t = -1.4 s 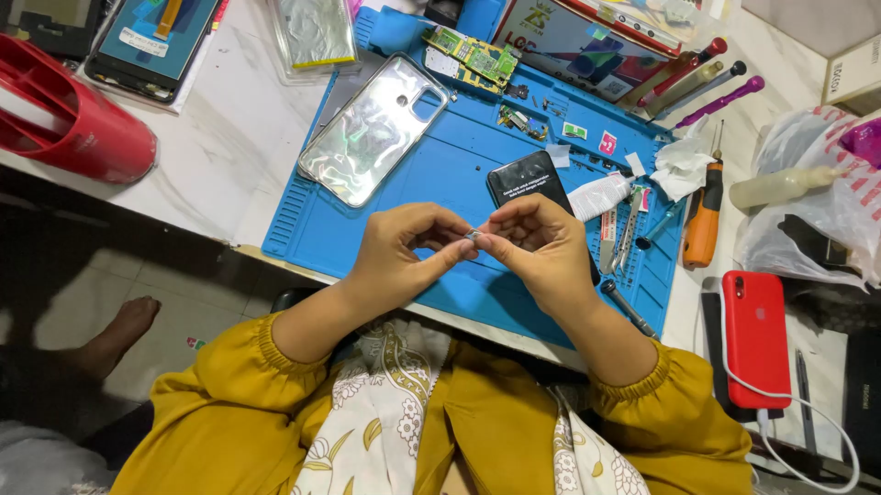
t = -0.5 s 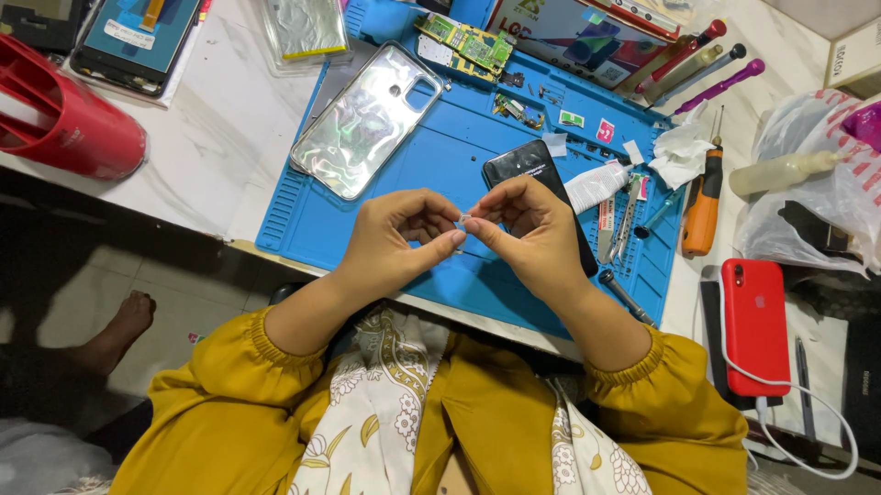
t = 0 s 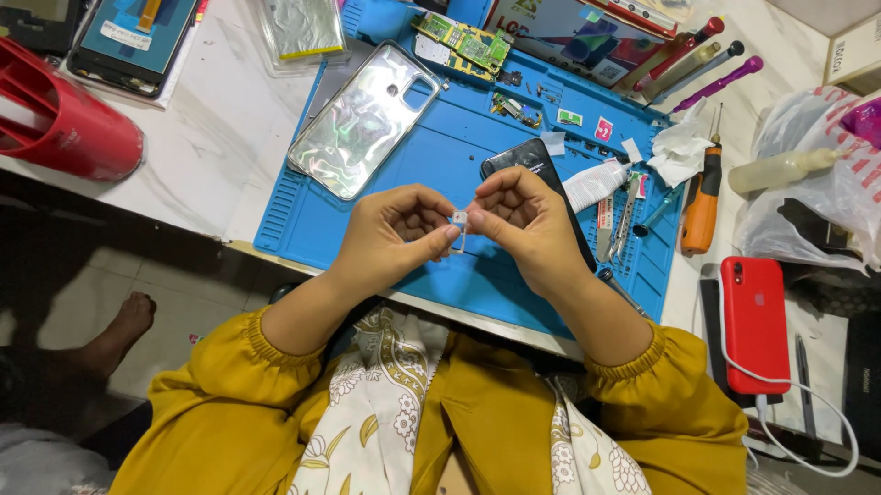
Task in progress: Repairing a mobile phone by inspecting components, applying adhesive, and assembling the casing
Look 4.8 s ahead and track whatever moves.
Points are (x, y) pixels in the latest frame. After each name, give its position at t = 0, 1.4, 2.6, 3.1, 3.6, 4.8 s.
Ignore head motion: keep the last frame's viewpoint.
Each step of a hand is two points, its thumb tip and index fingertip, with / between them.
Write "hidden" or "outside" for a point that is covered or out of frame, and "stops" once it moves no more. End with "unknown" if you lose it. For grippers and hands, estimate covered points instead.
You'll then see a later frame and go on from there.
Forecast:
small SIM card tray: (458, 231) (458, 224) (447, 213) (452, 217) (457, 224) (456, 225)
black memory card: hidden hidden hidden (489, 206) (466, 233) (460, 239)
pink and white SIM card: hidden (465, 216) (446, 209) (449, 210) stops
left hand: (457, 233)/(457, 215) (457, 227)/(453, 210) (443, 214)/(437, 199) (449, 218)/(443, 203) (456, 227)/(450, 212) (455, 223)/(450, 210)
right hand: (471, 214)/(479, 193) (474, 209)/(467, 214) (459, 212)/(459, 215) (490, 209)/(486, 196) (468, 230)/(473, 219) (461, 238)/(457, 222)

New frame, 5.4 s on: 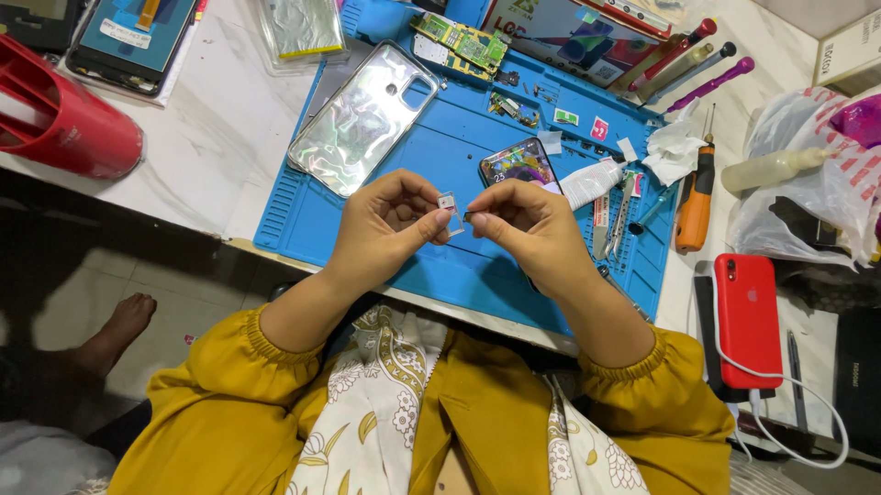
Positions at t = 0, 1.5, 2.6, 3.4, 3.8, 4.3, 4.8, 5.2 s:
small SIM card tray: (450, 216) (452, 211) (471, 220) (483, 232) (484, 236) stops
black memory card: (468, 217) hidden hidden (484, 239) (485, 243) (483, 246) stops
pink and white SIM card: (449, 209) hidden hidden hidden (483, 229) (482, 232) hidden hidden
left hand: (449, 215)/(444, 202) (453, 215)/(444, 201) (468, 205)/(467, 192) (479, 214)/(482, 207) (479, 217)/(484, 208) stops
right hand: (472, 217)/(470, 208) (460, 219)/(465, 210) (470, 224)/(473, 213) (483, 216)/(484, 208) (485, 211)/(487, 210) (486, 213)/(492, 209) stops

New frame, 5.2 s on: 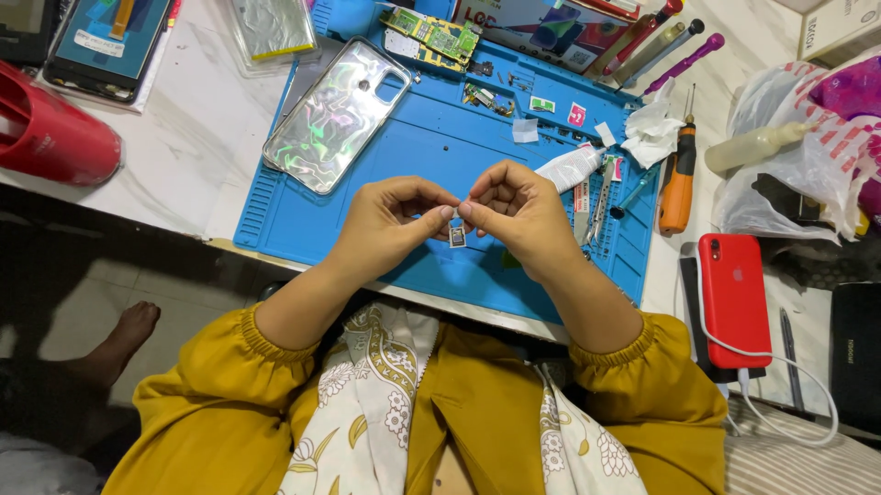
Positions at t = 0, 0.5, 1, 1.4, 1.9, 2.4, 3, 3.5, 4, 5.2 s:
small SIM card tray: (457, 230) (420, 198) (397, 189) (410, 199) (430, 211) (433, 217) (432, 217) (433, 212) (433, 210) (440, 225)
black memory card: (457, 237) (423, 208) (399, 198) (413, 207) (432, 221) (435, 228) (434, 228) (435, 220) (435, 218) (440, 231)
pink and white SIM card: hidden hidden hidden hidden (430, 201) (432, 207) (432, 203) (433, 206) (433, 204) (439, 218)
left hand: (452, 211)/(457, 203) (413, 182)/(416, 172) (385, 172)/(386, 163) (399, 181)/(401, 174) (421, 195)/(424, 184) (423, 199)/(428, 189) (425, 200)/(426, 188) (425, 192)/(428, 181) (425, 193)/(426, 181) (434, 207)/(439, 194)
right hand: (461, 207)/(470, 193) (459, 197)/(455, 187) (417, 187)/(412, 179) (443, 171)/(423, 166) (433, 209)/(441, 182) (433, 210)/(438, 176) (434, 209)/(436, 179) (437, 232)/(439, 179) (437, 229)/(444, 174) (448, 214)/(448, 171)

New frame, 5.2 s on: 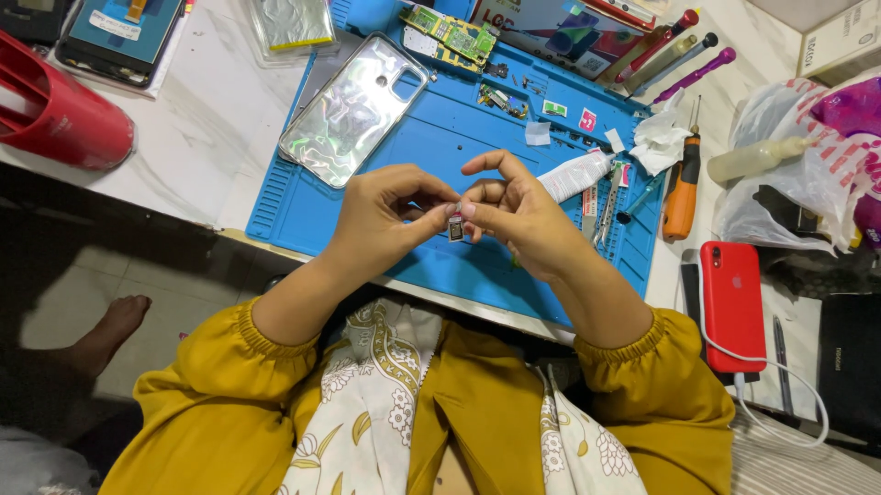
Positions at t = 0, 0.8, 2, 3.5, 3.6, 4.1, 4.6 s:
small SIM card tray: (456, 224) (480, 197) (477, 200) (460, 207) (462, 207) (488, 239) (493, 249)
black smartphone: hidden hidden hidden (665, 290) (667, 280) (575, 275) (561, 267)
black memory card: (456, 231) (475, 207) (467, 205) (452, 212) (452, 212) (476, 244) (481, 254)
pink and white SIM card: (456, 217) (482, 195) (482, 196) (466, 204) (467, 204) (495, 235) (499, 246)
left hand: (452, 207)/(458, 194) (484, 224)/(472, 199) (471, 205)/(470, 197) (452, 211)/(451, 205) (452, 212)/(452, 202) (482, 244)/(482, 239) (484, 253)/(485, 251)
right hand: (464, 214)/(464, 171) (492, 192)/(509, 162) (510, 209)/(521, 185) (695, 314)/(700, 279) (711, 299)/(694, 266) (599, 297)/(599, 236) (579, 283)/(577, 230)

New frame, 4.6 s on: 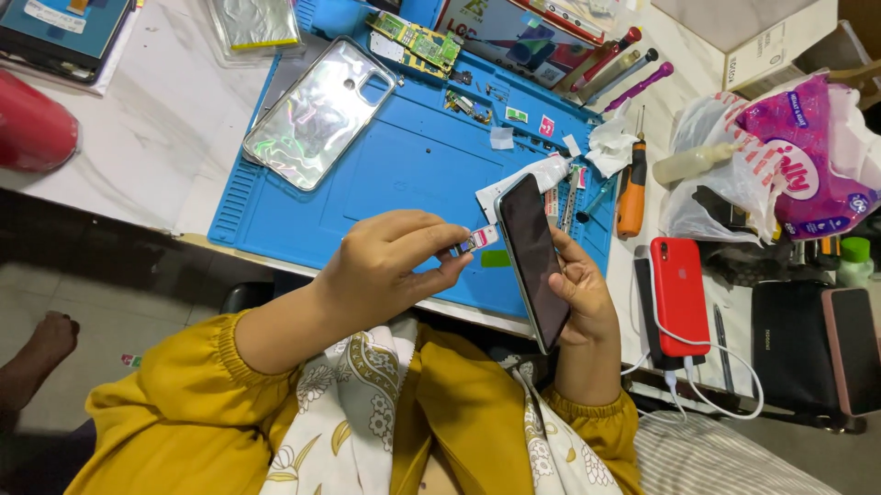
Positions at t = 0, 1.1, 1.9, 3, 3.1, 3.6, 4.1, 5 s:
small SIM card tray: (475, 241) (476, 239) (464, 227) (474, 253) (475, 251) (470, 245) (470, 238) (468, 236)
black memory card: (464, 246) (466, 244) (453, 231) (467, 255) (467, 255) (460, 249) (460, 244) (461, 240)
left hand: (466, 246)/(468, 242) (466, 245)/(472, 239) (456, 235)/(455, 225) (468, 259)/(470, 251) (468, 257)/(468, 251) (461, 253)/(463, 247) (460, 246)/(463, 242) (463, 241)/(466, 234)
right hand: (550, 276)/(546, 226) (551, 281)/(556, 230) (550, 269)/(556, 222) (545, 286)/(545, 239) (545, 285)/(544, 238) (552, 282)/(550, 237) (547, 281)/(540, 242) (552, 285)/(552, 244)

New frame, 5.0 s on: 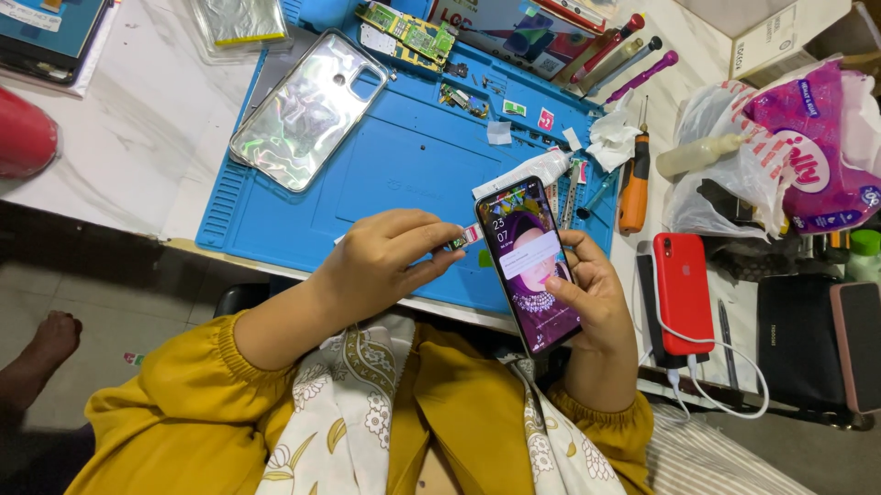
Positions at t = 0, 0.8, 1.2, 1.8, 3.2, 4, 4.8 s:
black smartphone: (530, 265) (511, 272) (511, 280) (509, 276) (483, 268) (511, 288) (530, 261)
red tape dispenser: (25, 135) (25, 135) (25, 135) (25, 135) (25, 135) (25, 135) outside
left hand: (458, 243)/(461, 236) (462, 253)/(448, 223) (456, 258)/(467, 213) (459, 242)/(469, 209) (478, 273)/(475, 255) (359, 228)/(358, 184) (25, 142)/outside
right hand: (551, 287)/(551, 243) (529, 291)/(530, 247) (526, 300)/(525, 228) (524, 290)/(522, 227) (496, 287)/(500, 287) (530, 269)/(520, 265) (552, 238)/(550, 234)

